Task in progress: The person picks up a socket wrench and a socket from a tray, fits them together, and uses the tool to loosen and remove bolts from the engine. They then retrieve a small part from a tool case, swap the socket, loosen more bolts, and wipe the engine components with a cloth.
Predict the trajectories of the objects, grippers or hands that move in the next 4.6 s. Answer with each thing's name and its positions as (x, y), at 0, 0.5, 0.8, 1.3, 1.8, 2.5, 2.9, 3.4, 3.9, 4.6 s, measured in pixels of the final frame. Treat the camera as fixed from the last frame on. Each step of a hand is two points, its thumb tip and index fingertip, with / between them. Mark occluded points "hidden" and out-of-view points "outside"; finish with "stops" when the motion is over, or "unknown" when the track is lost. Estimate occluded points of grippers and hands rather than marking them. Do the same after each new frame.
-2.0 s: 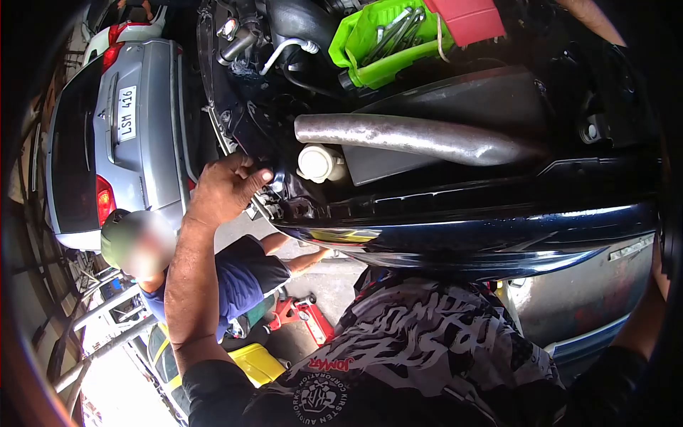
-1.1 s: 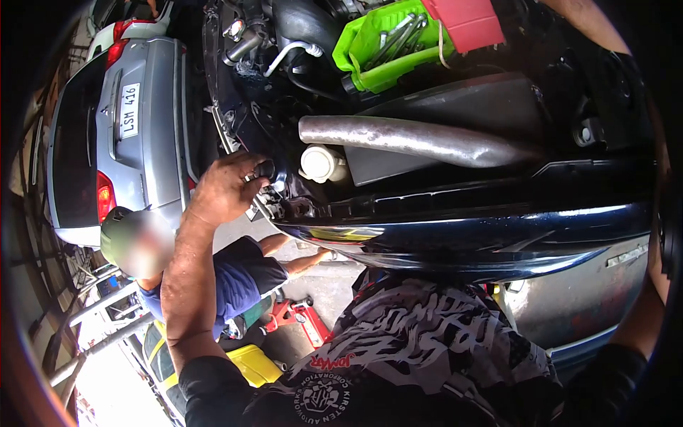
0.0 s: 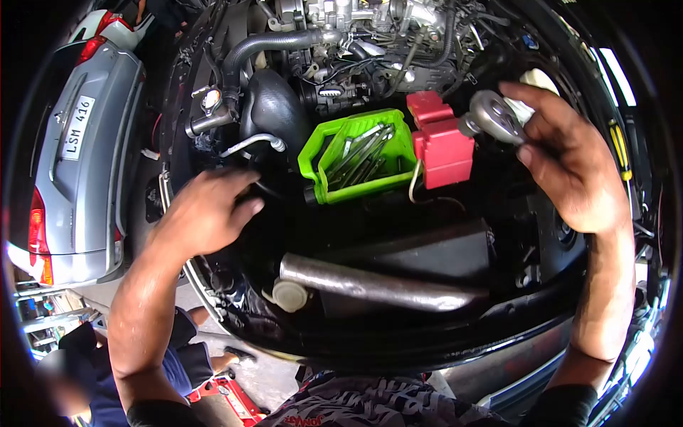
chrome ratchet wrench with black grip: (504, 123) (509, 117) (511, 120) (519, 121) (517, 121) (516, 96) (513, 116) (522, 119) (528, 84) (528, 92)
left hand: (253, 206)/(254, 175) (329, 145)/(333, 113) (334, 139)/(340, 114) (332, 143)/(340, 116) (333, 142)/(340, 115) (357, 157)/(372, 102) (435, 150)/(438, 105) (483, 124)/(468, 126) (373, 115)/(365, 83) (352, 140)/(353, 104)
right hand: (537, 155)/(509, 90) (528, 146)/(510, 85) (528, 147)/(512, 91) (529, 141)/(528, 89) (531, 148)/(523, 94) (538, 132)/(510, 79) (527, 151)/(510, 92) (534, 160)/(520, 98) (551, 124)/(535, 65) (546, 126)/(535, 82)

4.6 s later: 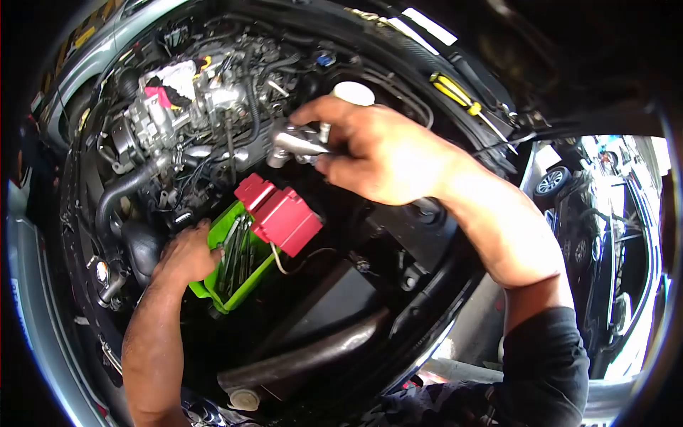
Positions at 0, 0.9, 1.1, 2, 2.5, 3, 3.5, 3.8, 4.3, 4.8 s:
chrome ratchet wrench with black grip: (303, 145) hidden hidden (306, 178) (324, 165) (320, 167) (319, 166) (322, 147) (311, 152) hidden
small metal socket: hidden hidden hidden hidden hidden hidden hidden (234, 244) (229, 233) (515, 135)
left hand: (216, 252)/(202, 219) (233, 308)/(193, 273) (245, 305)/(203, 270) (202, 259)/(189, 233) (206, 252)/(205, 223) (220, 237)/(227, 223) (252, 254)/(253, 251) (228, 250)/(226, 243) (220, 238)/(219, 228) (517, 145)/(511, 125)
right hand: (332, 165)/(309, 127) (356, 201)/(312, 168) (356, 192)/(317, 169) (348, 188)/(297, 150) (350, 176)/(316, 137) (343, 183)/(313, 141) (342, 181)/(312, 139) (345, 165)/(315, 120) (347, 165)/(310, 130) (379, 190)/(353, 178)

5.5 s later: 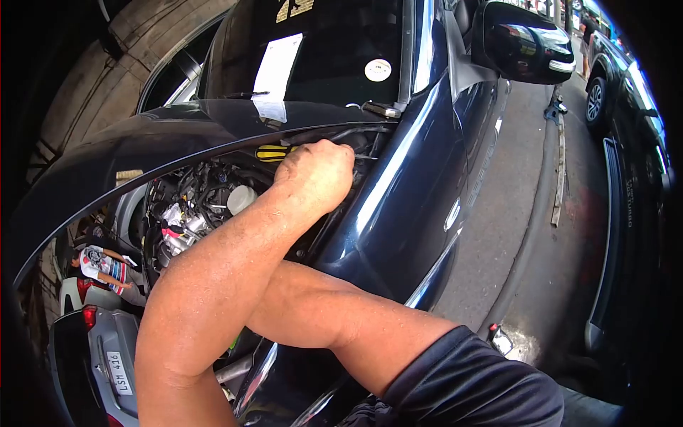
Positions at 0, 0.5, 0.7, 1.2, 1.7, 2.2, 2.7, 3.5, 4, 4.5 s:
chrome ratchet wrench with black grip: hidden (173, 297) (193, 292) hidden hidden hidden hidden hidden hidden hidden
left hand: (336, 171)/(334, 165) (259, 397)/(239, 377) outside outside outside outside (360, 414)/(361, 414) (349, 399)/(345, 398) (373, 390)/(365, 387) (363, 411)/(363, 409)
right hand: (199, 309)/(188, 300) (194, 304)/(180, 288) (201, 290)/(185, 281) (213, 316)/(215, 315) (192, 343)/(188, 340) outside (364, 407)/(365, 397) (340, 401)/(336, 393) (349, 406)/(348, 404) (353, 387)/(351, 386)

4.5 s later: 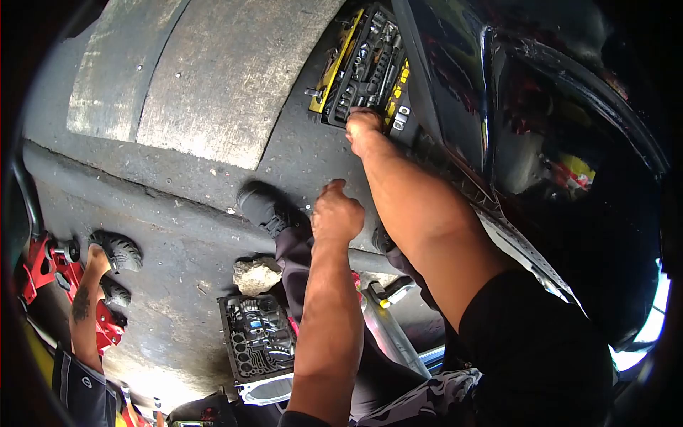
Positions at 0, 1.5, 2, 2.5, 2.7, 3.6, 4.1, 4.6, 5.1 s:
right hand: (349, 119)/(346, 110) (342, 96)/(345, 94) (339, 95)/(343, 94) (348, 96)/(349, 93) (346, 93)/(347, 93) (353, 91)/(347, 93) (351, 89)/(347, 94) stops

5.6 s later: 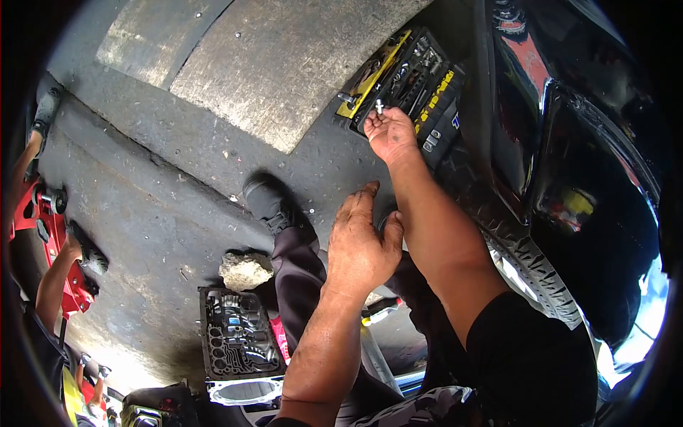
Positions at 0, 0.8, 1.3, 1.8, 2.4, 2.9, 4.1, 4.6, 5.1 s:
black and yellow toolbox: (407, 88) (407, 88) (400, 94) (406, 90) (490, 142) hidden hidden hidden hidden
small chrome bit socket: (379, 107) (368, 166) (401, 190) (386, 171) (381, 323) hidden hidden hidden hidden
left hand: (391, 216)/(372, 185) (360, 210)/(333, 183) (376, 219)/(351, 188) (377, 219)/(352, 188) (385, 337)/(391, 316) unknown
right hand: (382, 109)/(381, 108) (372, 160)/(364, 159) (406, 192)/(425, 182) (395, 171)/(399, 153) (378, 327)/(380, 307) unknown

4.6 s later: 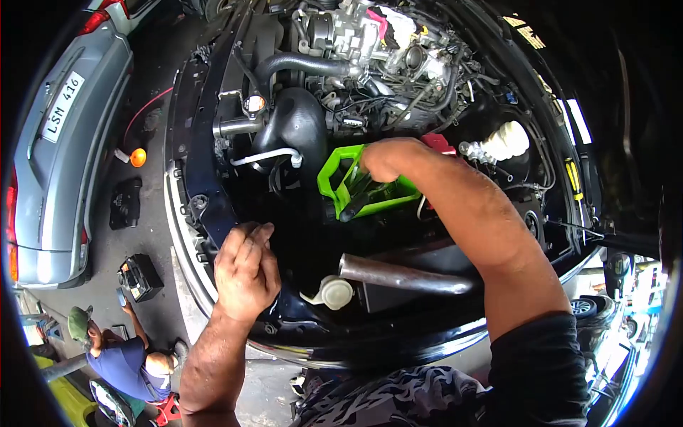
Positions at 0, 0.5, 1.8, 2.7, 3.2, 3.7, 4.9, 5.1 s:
chrome ratchet wrench with black grip: (361, 190) (364, 193) (445, 184) (496, 187) (513, 186) (514, 195) (518, 212) (517, 208)
chrome extension bar: hidden hidden hidden hidden (413, 142) (440, 161) (457, 124) (469, 120)
left hand: (262, 244)/(270, 227) (257, 240)/(266, 225) (369, 180)/(369, 178) (379, 188)/(386, 182) (428, 136)/(427, 123) (461, 150)/(455, 108) (431, 78)/(450, 83) (455, 69)/(472, 77)
right hand: (386, 172)/(376, 174) (374, 180)/(381, 182) (431, 169)/(417, 149) (494, 180)/(480, 142) (502, 167)/(494, 121) (500, 180)/(486, 127) (522, 173)/(524, 148) (531, 171)/(533, 145)

